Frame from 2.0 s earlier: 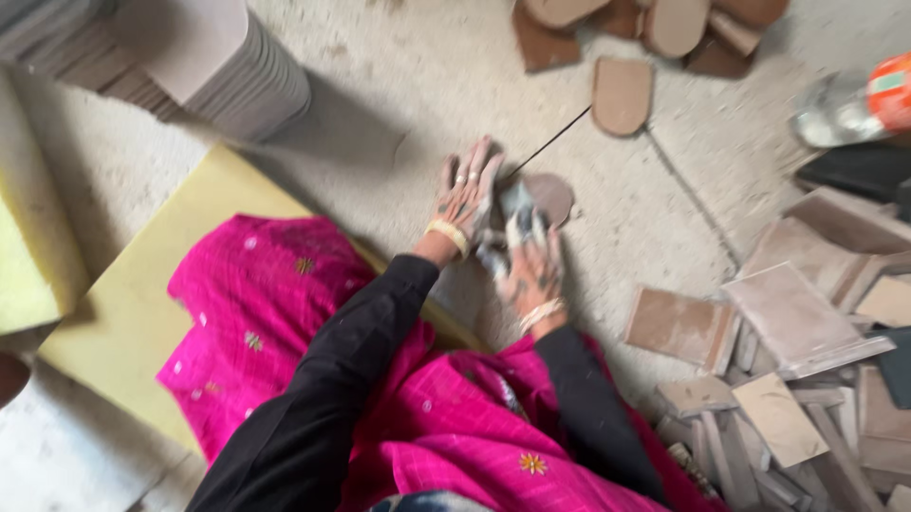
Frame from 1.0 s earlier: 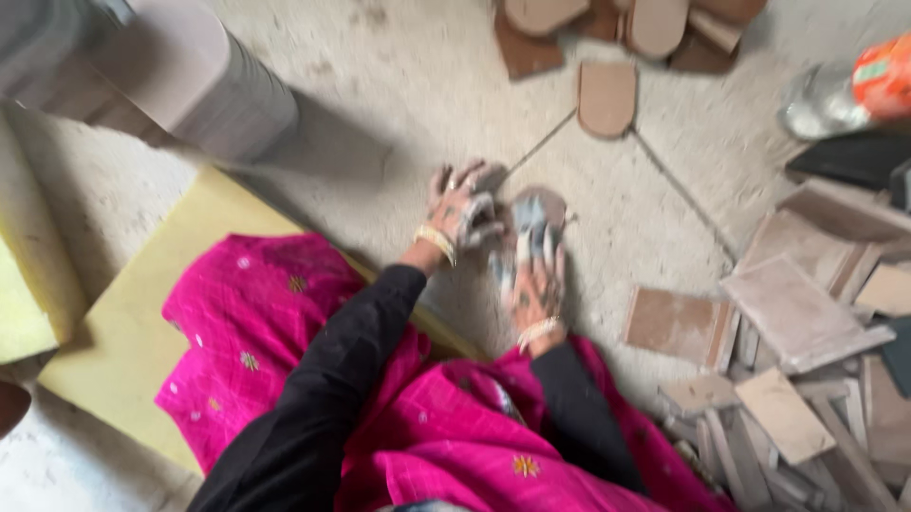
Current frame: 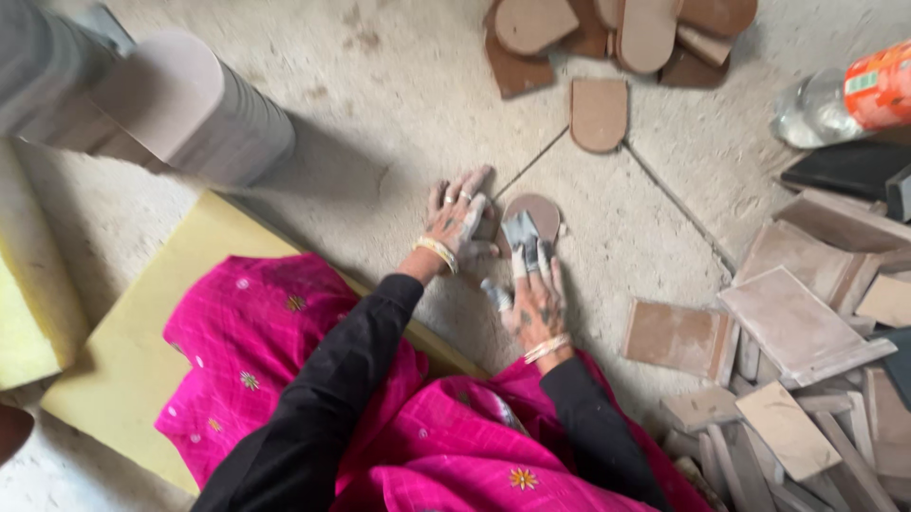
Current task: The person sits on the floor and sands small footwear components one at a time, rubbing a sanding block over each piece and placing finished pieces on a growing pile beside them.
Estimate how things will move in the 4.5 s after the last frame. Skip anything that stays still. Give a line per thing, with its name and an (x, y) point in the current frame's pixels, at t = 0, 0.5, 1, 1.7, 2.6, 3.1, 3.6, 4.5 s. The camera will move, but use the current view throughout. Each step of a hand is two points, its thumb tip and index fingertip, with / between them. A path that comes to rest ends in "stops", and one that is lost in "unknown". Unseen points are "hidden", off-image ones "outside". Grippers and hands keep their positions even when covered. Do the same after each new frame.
brown rounded heel piece: (531, 220) (531, 220) (531, 220) (531, 220) (531, 220) (541, 217) (497, 219) (511, 209)
blue-grey sanding block: (521, 230) (535, 179) (502, 214) (520, 197) (524, 226) (523, 224) (526, 210) (521, 214)
left hand: (492, 255)/(482, 217) (496, 251)/(485, 211) (493, 254)/(479, 169) (474, 229)/(482, 159) (502, 265)/(479, 173) (501, 229)/(571, 202) (473, 231)/(471, 190) (488, 241)/(475, 174)
right hand: (511, 274)/(534, 238) (508, 246)/(527, 212) (487, 265)/(503, 227) (497, 248)/(522, 209) (517, 279)/(529, 230) (505, 274)/(518, 252) (491, 254)/(514, 219) (487, 249)/(508, 207)

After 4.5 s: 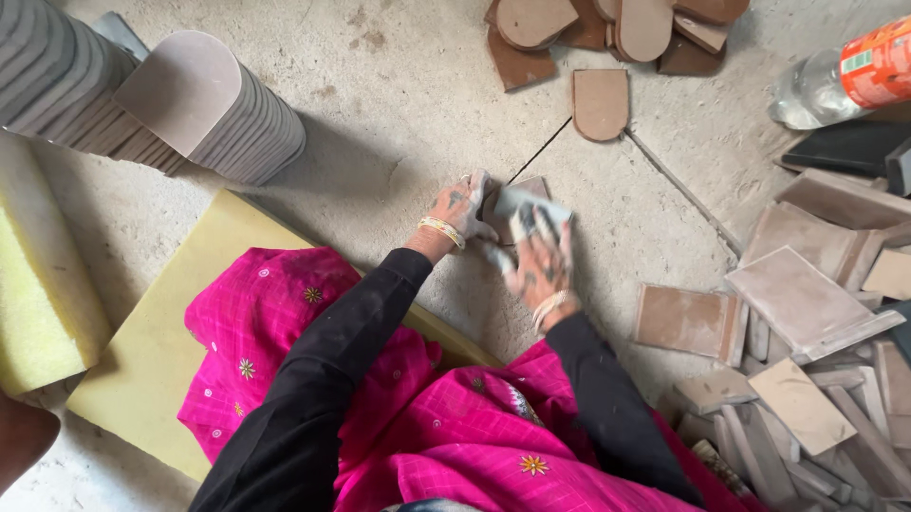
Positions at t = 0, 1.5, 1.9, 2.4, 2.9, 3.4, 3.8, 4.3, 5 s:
brown rounded heel piece: (521, 205) (534, 206) (538, 209) (532, 216) (537, 223) (531, 222) (513, 218) (549, 212) (539, 213)
blue-grey sanding block: (531, 209) (550, 206) (553, 229) (554, 203) (561, 242) (569, 209) (554, 212) (550, 219) (539, 206)
left hand: (499, 238)/(484, 173) (492, 231)/(497, 228) (499, 226)/(496, 223) (504, 201)/(517, 182) (511, 240)/(501, 207) (510, 239)/(501, 204) (491, 227)/(488, 201) (500, 210)/(484, 182) (518, 168)/(543, 189)
right hand: (498, 245)/(518, 203) (517, 241)/(533, 204) (517, 255)/(538, 219) (514, 255)/(535, 207) (513, 277)/(546, 228) (513, 261)/(548, 214) (512, 254)/(538, 216) (540, 235)/(549, 210) (528, 234)/(536, 214)

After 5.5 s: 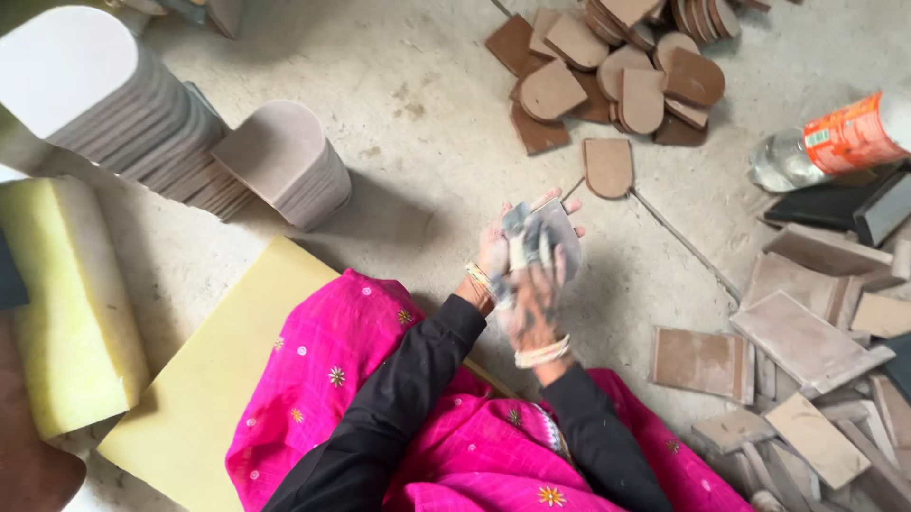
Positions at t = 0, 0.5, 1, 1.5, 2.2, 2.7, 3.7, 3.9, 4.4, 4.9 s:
brown rounded heel piece: (557, 232) (542, 234) (546, 233) (553, 241) (549, 245) (539, 227) (548, 231) (535, 223) (541, 244) (545, 196)
blue-grey sanding block: (521, 223) (537, 200) (511, 196) (509, 199) (492, 223) (515, 200) (499, 203) (492, 219) (528, 188) (531, 199)
left hand: (512, 206)/(560, 201) (517, 204)/(552, 184) (496, 198)/(551, 192) (501, 202)/(547, 184) (505, 211)/(561, 214) (526, 205)/(553, 190) (508, 197)/(558, 183) (506, 195)/(557, 186) (515, 195)/(566, 198) (516, 155)/(569, 166)
right hand: (505, 266)/(527, 228) (511, 252)/(530, 217) (498, 260)/(513, 209) (491, 257)/(519, 202) (499, 280)/(504, 227) (501, 270)/(512, 216) (487, 282)/(501, 230) (483, 283)/(506, 223) (488, 298)/(513, 239) (520, 248)/(530, 195)

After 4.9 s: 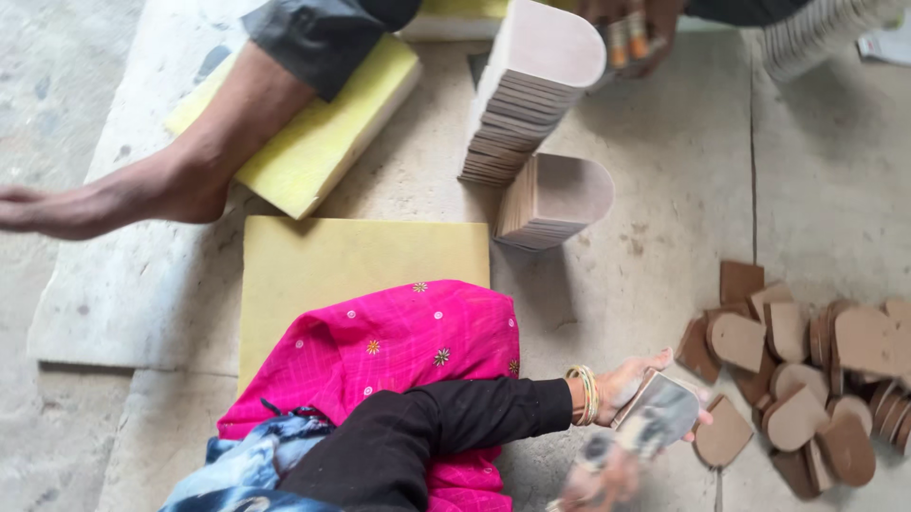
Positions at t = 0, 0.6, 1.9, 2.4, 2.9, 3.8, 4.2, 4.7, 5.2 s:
brown rounded heel piece: (659, 405) (669, 413) (636, 413) (593, 416) (621, 427) (651, 419) (665, 458) (633, 445) (643, 456)
blue-grey sanding block: (669, 405) (689, 400) (681, 432) (645, 421) (636, 430) (655, 438) (658, 428) (716, 442) (711, 458)
left hand: (671, 356)/(703, 409) (669, 362)/(705, 417) (640, 349)/(692, 413) (633, 355)/(689, 431) (624, 378)/(651, 424) (647, 380)/(680, 417) (653, 371)/(709, 452) (638, 367)/(680, 436) (646, 385)/(682, 449)
right hand: (622, 425)/(670, 402) (615, 437)/(662, 411) (605, 441)/(658, 435) (592, 443)/(625, 430) (581, 459)/(610, 440) (588, 462)/(617, 453) (597, 450)/(635, 435) (620, 445)/(670, 437) (657, 482)/(693, 477)

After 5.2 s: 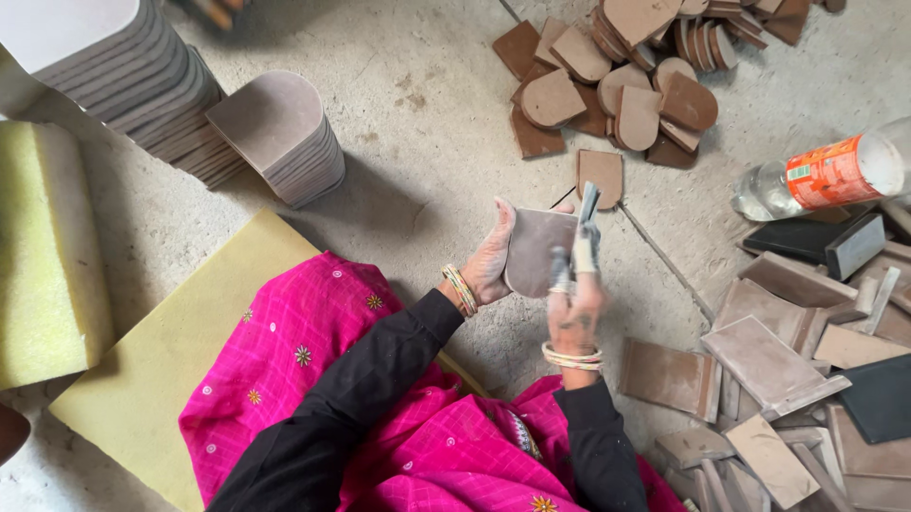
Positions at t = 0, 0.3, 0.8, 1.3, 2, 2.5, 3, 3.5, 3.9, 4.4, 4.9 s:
brown rounded heel piece: (542, 252) (540, 271) (511, 286) (512, 294) (521, 297) (512, 298) (503, 300) (525, 278) (519, 283) (518, 301) (518, 291)
blue-grey sanding block: (588, 205) (599, 262) (530, 267) (538, 264) (550, 282) (509, 256) (515, 259) (590, 281) (540, 260) (536, 269) (531, 259)
left hand: (496, 202)/(567, 218) (551, 281)/(566, 245) (509, 303)/(522, 294) (497, 308)/(527, 288) (512, 314)/(517, 302) (519, 313)/(538, 290) (518, 309)/(522, 297) (528, 295)/(531, 278) (518, 303)/(515, 277) (512, 323)/(522, 285) (515, 312)/(524, 279)
right hand: (569, 259)/(590, 230) (614, 290)/(619, 270) (546, 315)/(545, 280) (540, 319)/(543, 281) (557, 335)/(559, 314) (512, 310)/(512, 278) (514, 313)/(517, 287) (592, 346)/(596, 319) (543, 322)/(537, 285) (548, 322)/(545, 287) (547, 317)/(546, 288)

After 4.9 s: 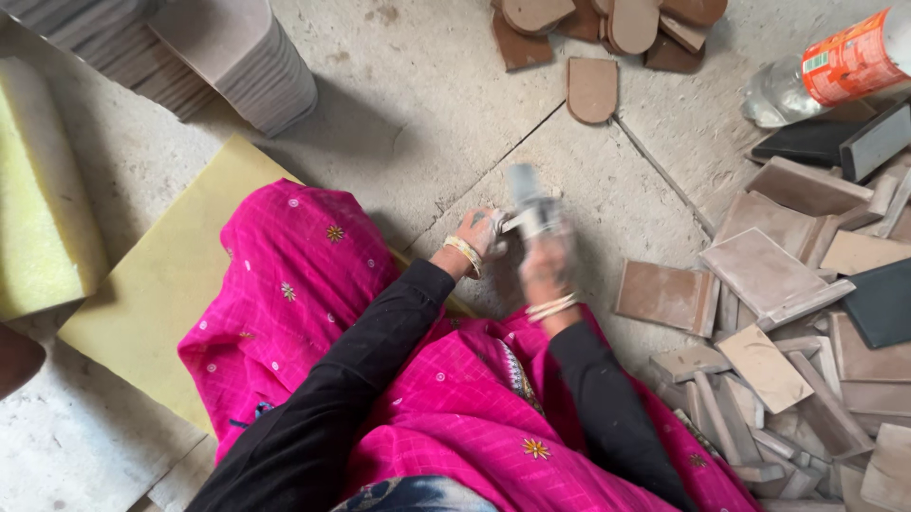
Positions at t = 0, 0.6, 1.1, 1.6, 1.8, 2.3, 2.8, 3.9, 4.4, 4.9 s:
brown rounded heel piece: (515, 223) (507, 224) (523, 213) (496, 241) (506, 229) (513, 231) (521, 233) (524, 236) (504, 232) (509, 226)
blue-grey sanding block: (524, 185) (546, 180) (550, 182) (513, 198) (528, 191) (504, 206) (549, 200) (536, 187) (515, 193) (517, 185)
left hand: (513, 244)/(522, 211) (500, 248)/(505, 208) (517, 236)/(535, 202) (510, 243)/(514, 224) (511, 253)/(515, 212) (511, 254)/(514, 227) (511, 250)/(518, 219) (506, 250)/(513, 220) stops
right hand: (543, 245)/(540, 215) (533, 238)/(530, 224) (558, 231)/(556, 215) (522, 256)/(518, 247) (526, 254)/(522, 231) (522, 259)/(521, 239) (535, 264)/(542, 238) (535, 253)/(534, 225) (531, 246)/(527, 220) (533, 244)/(533, 222)

